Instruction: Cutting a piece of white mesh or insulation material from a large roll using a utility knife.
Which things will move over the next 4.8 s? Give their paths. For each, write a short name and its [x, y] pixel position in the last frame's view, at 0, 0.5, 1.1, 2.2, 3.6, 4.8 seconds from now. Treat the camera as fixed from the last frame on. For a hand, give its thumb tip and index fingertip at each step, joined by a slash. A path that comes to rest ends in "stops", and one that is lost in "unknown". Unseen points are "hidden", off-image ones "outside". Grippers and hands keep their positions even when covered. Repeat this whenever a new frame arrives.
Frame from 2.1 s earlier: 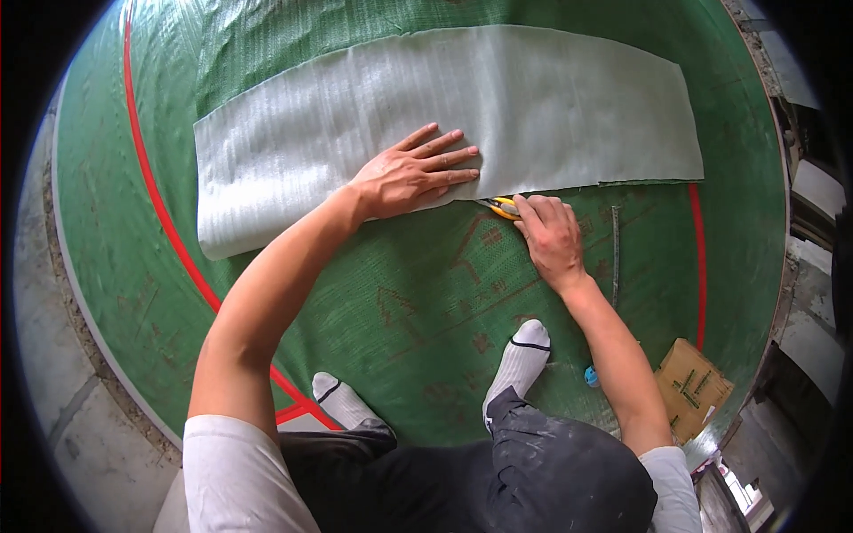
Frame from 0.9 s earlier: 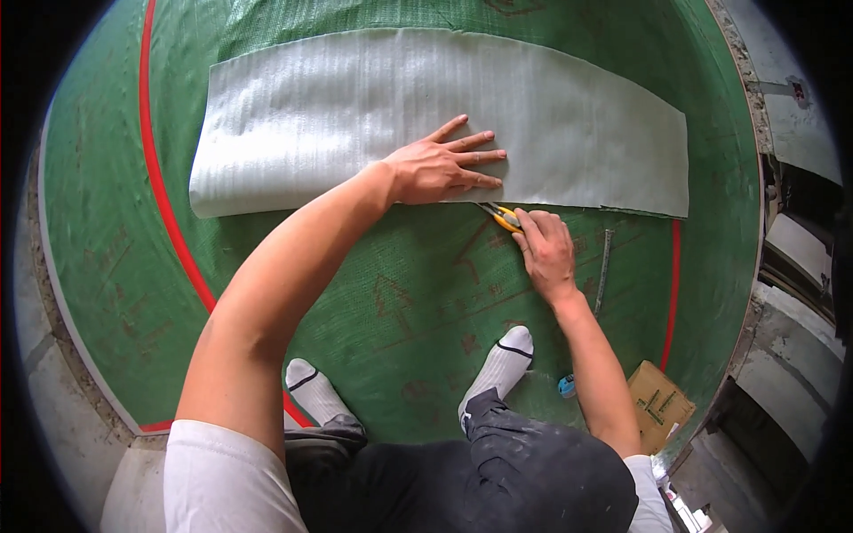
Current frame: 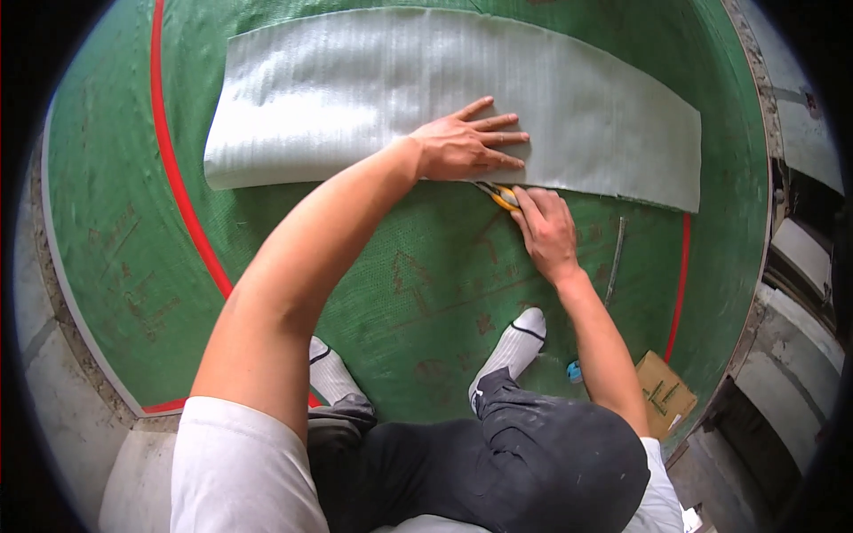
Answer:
yellow utility knife: [508, 199] [481, 198] [459, 192] [458, 192] [397, 192] [406, 196]
left hand: [494, 172]/[521, 169] [494, 170]/[519, 164] [397, 162]/[433, 154] [408, 161]/[442, 155] [411, 163]/[441, 153] [368, 158]/[401, 142]
right hand: [512, 216]/[514, 191] [487, 211]/[490, 188] [468, 209]/[469, 183] [467, 207]/[465, 181] [412, 208]/[412, 182] [411, 209]/[411, 184]

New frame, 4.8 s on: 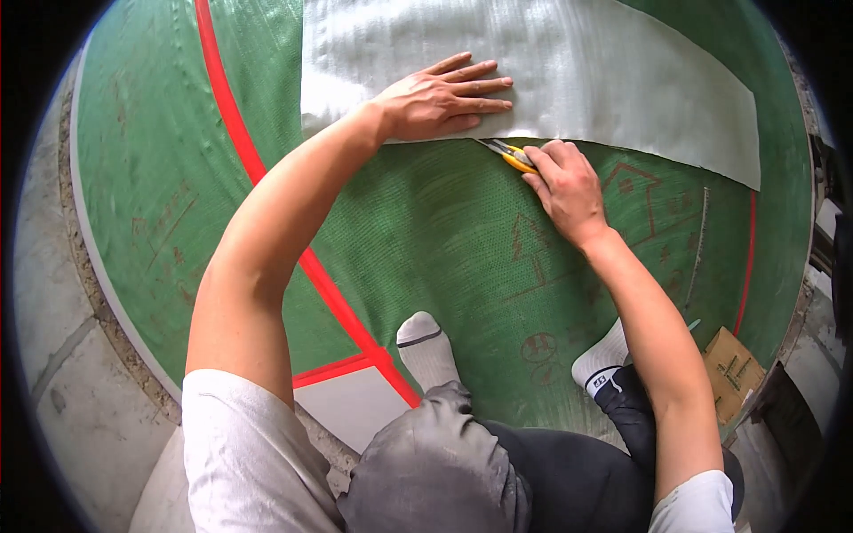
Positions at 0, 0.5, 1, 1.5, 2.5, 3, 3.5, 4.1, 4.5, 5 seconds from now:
yellow utility knife: [520, 160] [501, 156] [490, 155] [462, 150] [446, 155] [451, 151] [455, 153] [449, 161] [414, 155] [408, 157]
left hand: [479, 120]/[512, 105] [481, 124]/[515, 107] [481, 124]/[515, 105] [481, 121]/[512, 100] [482, 123]/[517, 102] [414, 117]/[443, 89] [414, 115]/[445, 89] [414, 121]/[442, 89] [409, 127]/[436, 89] unknown
right hand: [525, 174]/[525, 148] [508, 171]/[507, 147] [504, 172]/[501, 145] [481, 165]/[475, 139] [460, 170]/[454, 145] [465, 167]/[457, 138] [466, 166]/[457, 138] [459, 173]/[452, 146] [435, 170]/[429, 144] [421, 169]/[415, 145]

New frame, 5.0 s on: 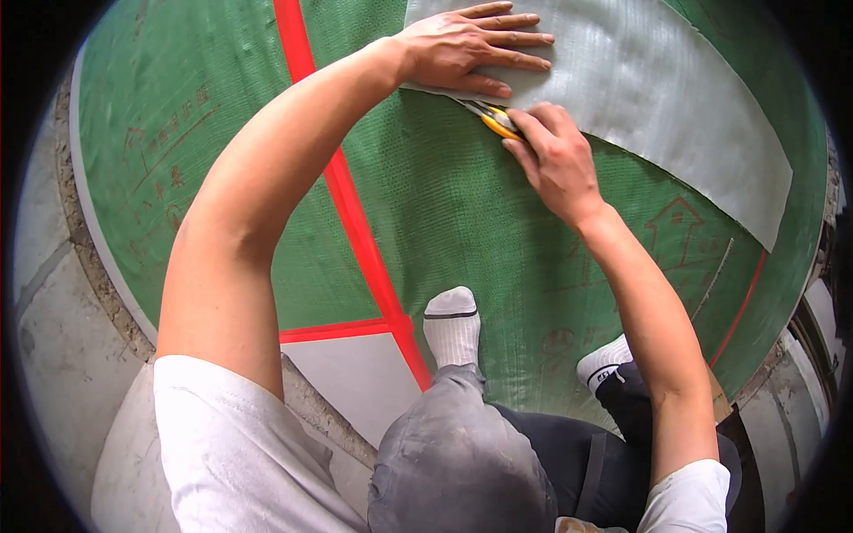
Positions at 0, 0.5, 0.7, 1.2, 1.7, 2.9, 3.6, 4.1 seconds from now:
yellow utility knife: [503, 124] [489, 122] [474, 115] [447, 112] [410, 174] [626, 281] stops
folded white insulation sheet: [624, 67] [624, 67] [624, 67] [624, 67] [624, 67] [646, 90] [667, 104] [655, 100]
right hand: [508, 140]/[510, 113] [495, 134]/[498, 108] [483, 132]/[486, 105] [450, 133]/[455, 109] [436, 182]/[435, 174] [690, 235]/[687, 228] [733, 227]/[725, 227] [736, 222]/[733, 220]

